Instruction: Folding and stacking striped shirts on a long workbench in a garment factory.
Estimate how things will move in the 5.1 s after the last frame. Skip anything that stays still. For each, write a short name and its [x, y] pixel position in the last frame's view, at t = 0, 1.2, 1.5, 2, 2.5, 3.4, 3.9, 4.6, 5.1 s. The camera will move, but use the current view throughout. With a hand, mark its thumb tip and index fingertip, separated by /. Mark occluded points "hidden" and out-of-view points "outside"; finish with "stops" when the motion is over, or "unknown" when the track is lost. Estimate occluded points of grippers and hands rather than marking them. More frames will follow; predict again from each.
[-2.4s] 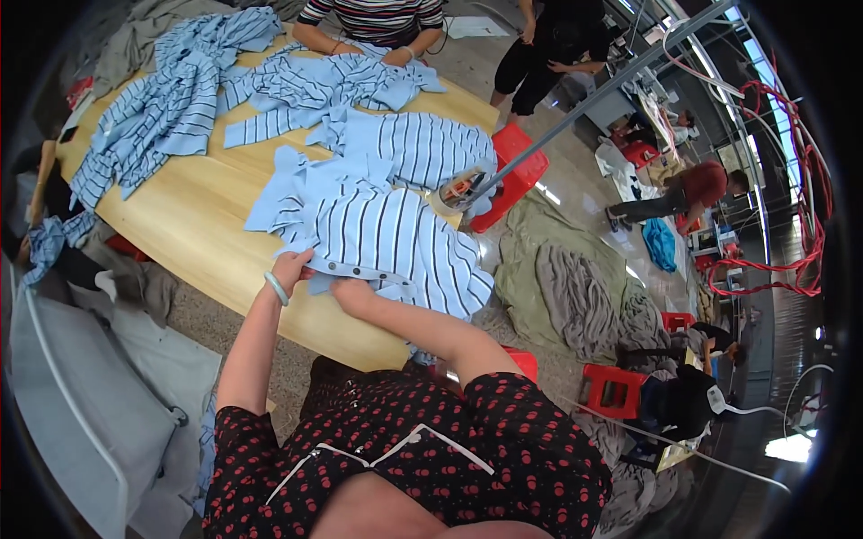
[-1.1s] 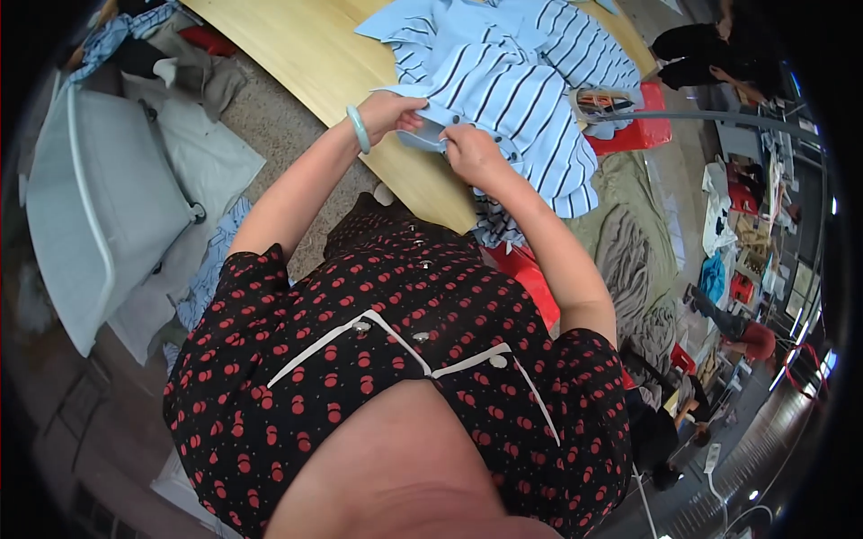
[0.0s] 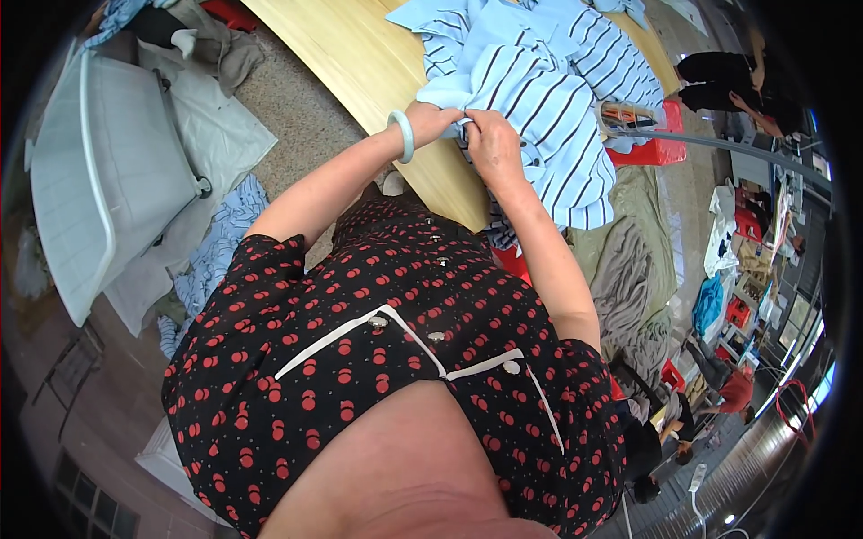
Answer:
light blue striped button-up shirt: [533, 110] [535, 108] [535, 105] [533, 104] [537, 107] [531, 117] [537, 116] [547, 124] [547, 131]
left hand: [461, 112]/[455, 119] [451, 110]/[440, 115] [447, 107]/[437, 111] [445, 102]/[434, 109] [444, 109]/[433, 116] [467, 127]/[466, 107] [467, 118]/[460, 107] [482, 113]/[466, 106] [461, 100]/[452, 103]
right hand: [474, 123]/[472, 116] [473, 114]/[469, 109] [469, 114]/[466, 106] [463, 112]/[462, 103] [460, 111]/[461, 110] [465, 149]/[470, 148] [476, 138]/[478, 137] [482, 135]/[476, 128] [466, 122]/[459, 112]

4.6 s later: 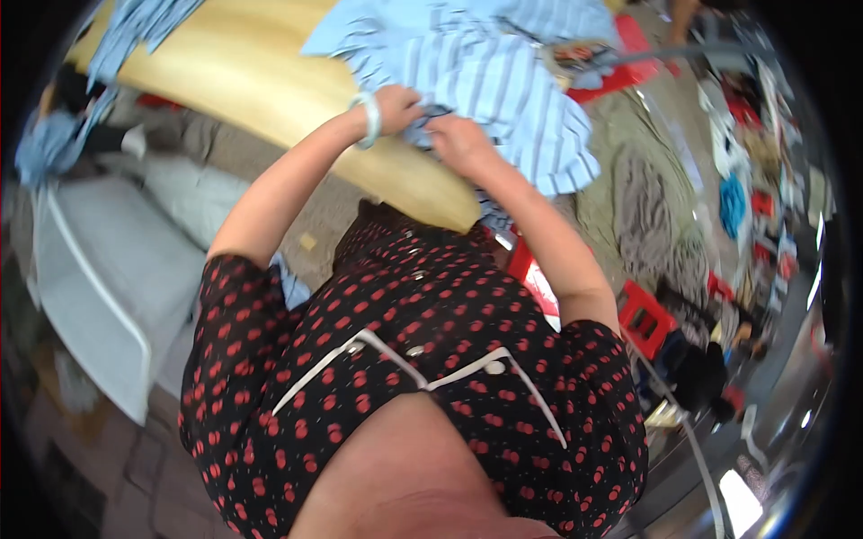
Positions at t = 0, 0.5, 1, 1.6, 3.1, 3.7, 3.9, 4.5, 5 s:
light blue striped button-up shirt: [492, 97] [495, 102] [493, 97] [487, 94] [465, 92] [468, 94] [470, 93] [484, 96] [496, 97]
left hand: [424, 113]/[407, 112] [398, 110]/[391, 117] [394, 105]/[387, 115] [388, 112]/[380, 110] [395, 101]/[391, 108] [422, 120]/[415, 103] [430, 113]/[426, 108] [437, 102]/[420, 102] [432, 102]/[419, 108]
right hand: [432, 135]/[425, 131] [410, 131]/[399, 125] [410, 124]/[408, 124] [397, 119]/[398, 120] [429, 126]/[432, 122] [429, 128]/[431, 126] [439, 123]/[438, 121] [438, 117]/[433, 105] [442, 116]/[442, 114]

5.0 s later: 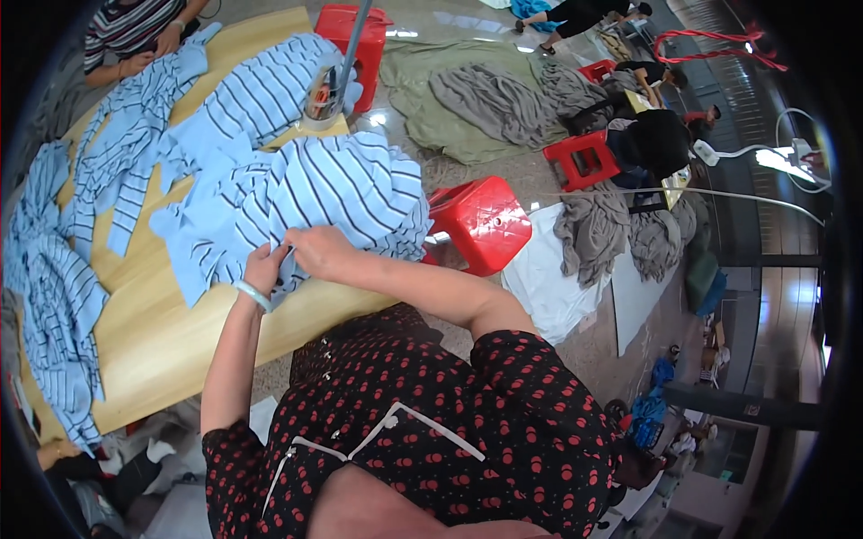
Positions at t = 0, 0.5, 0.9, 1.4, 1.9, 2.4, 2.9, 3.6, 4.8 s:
light blue striped button-up shirt: [310, 197] [312, 196] [307, 201] [298, 204] [285, 208] [288, 209] [297, 203] [311, 194] [308, 192]
left hand: [284, 246]/[283, 259] [294, 255]/[284, 262] [290, 257]/[287, 257] [292, 250]/[289, 253] [275, 250]/[271, 254] [268, 253]/[265, 250] [297, 240]/[288, 239] [284, 234]/[276, 240] [286, 243]/[281, 241]

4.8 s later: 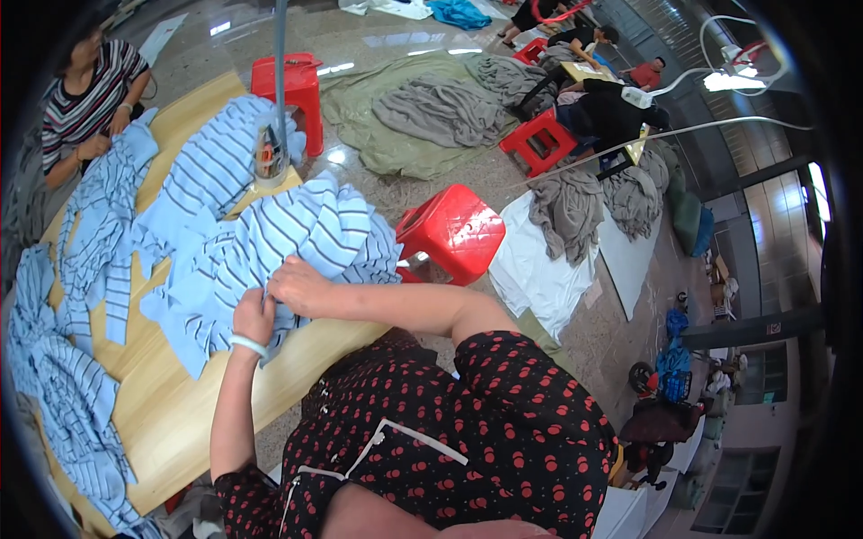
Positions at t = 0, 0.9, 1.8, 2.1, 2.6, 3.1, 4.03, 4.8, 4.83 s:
left hand: [269, 297]/[264, 296] [273, 297]/[272, 296] [288, 270]/[283, 260] [282, 266]/[284, 266] [279, 265]/[283, 273] [285, 269]/[279, 271] [283, 271]/[282, 269] stops
right hand: [282, 294]/[281, 295] [283, 282]/[281, 281] [297, 274]/[292, 274] [294, 269]/[290, 267] [292, 260]/[285, 261] [291, 261]/[282, 262] [286, 260]/[279, 259] stops

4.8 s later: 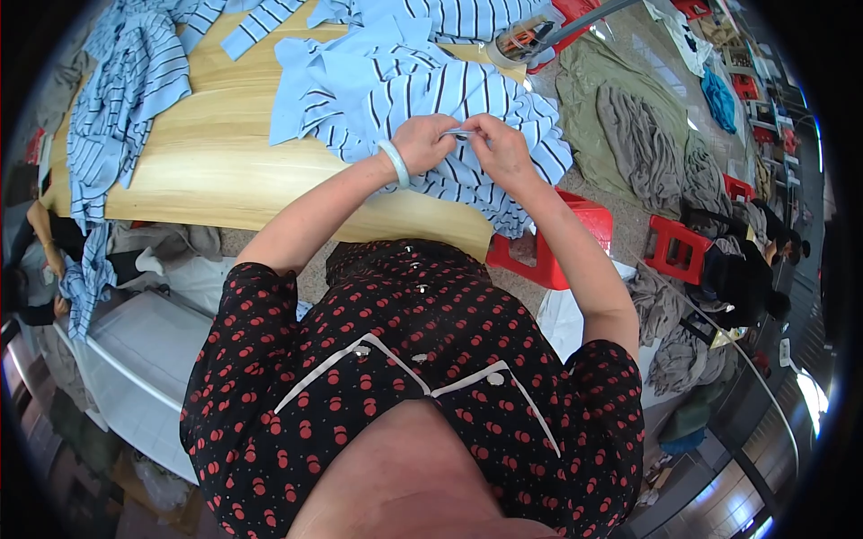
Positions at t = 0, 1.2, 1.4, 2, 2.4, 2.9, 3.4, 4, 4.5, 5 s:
light blue striped button-up shirt: [461, 108] [532, 162] [622, 310] [414, 402] [419, 523] hidden hidden hidden hidden hidden
light blue striped button-up shirt: hidden [385, 71] [385, 71] [385, 71] [385, 71] [385, 71] [385, 71] [421, 107] [405, 136] [397, 135]
left hand: [450, 137]/[454, 133] [481, 193]/[418, 130] [512, 241]/[494, 202] [394, 433]/[383, 424] [425, 516]/[431, 508] [348, 334]/[349, 327] [384, 185]/[377, 188] [362, 141]/[364, 144] [342, 196]/[347, 196] [351, 187]/[350, 179]
right hand: [475, 136]/[470, 127] [553, 212]/[552, 183] [578, 409]/[582, 414] [408, 377]/[374, 371] [389, 345]/[363, 334] [451, 221]/[441, 206] [476, 122]/[471, 102] [481, 78]/[489, 78] [461, 93]/[471, 82] [406, 125]/[392, 110]

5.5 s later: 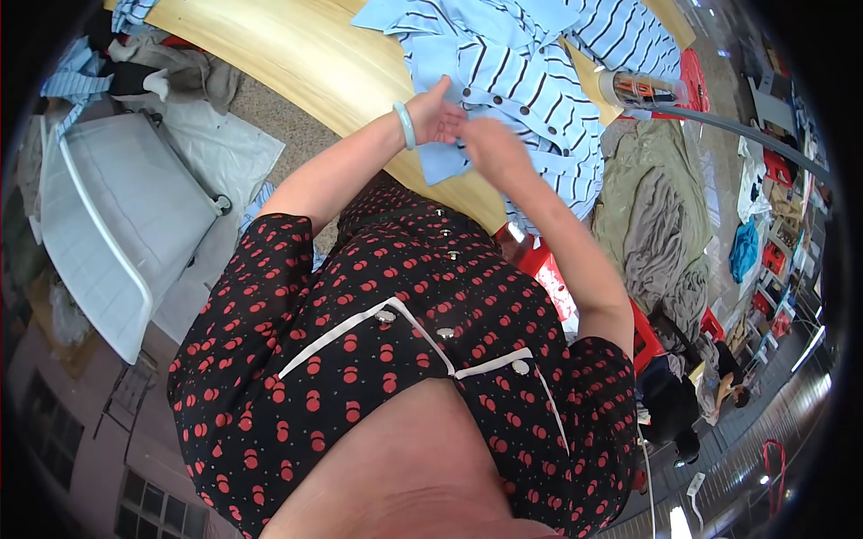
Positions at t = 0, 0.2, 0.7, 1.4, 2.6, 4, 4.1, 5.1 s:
light blue striped button-up shirt: [510, 108] [512, 109] [515, 112] [508, 114] [515, 101] [525, 101] [526, 99] [519, 110]
left hand: [447, 80]/[469, 117] [456, 88]/[472, 130] [460, 66]/[466, 78] [463, 65]/[465, 70] [477, 86]/[473, 98] [464, 99]/[451, 107] [462, 97]/[450, 104] [424, 119]/[413, 125]
right hand: [473, 138]/[470, 132] [457, 174]/[454, 168] [441, 170]/[442, 168] [471, 162]/[477, 158] [483, 104]/[484, 94] [486, 103]/[482, 96] [485, 102]/[481, 95] [485, 137]/[489, 139]

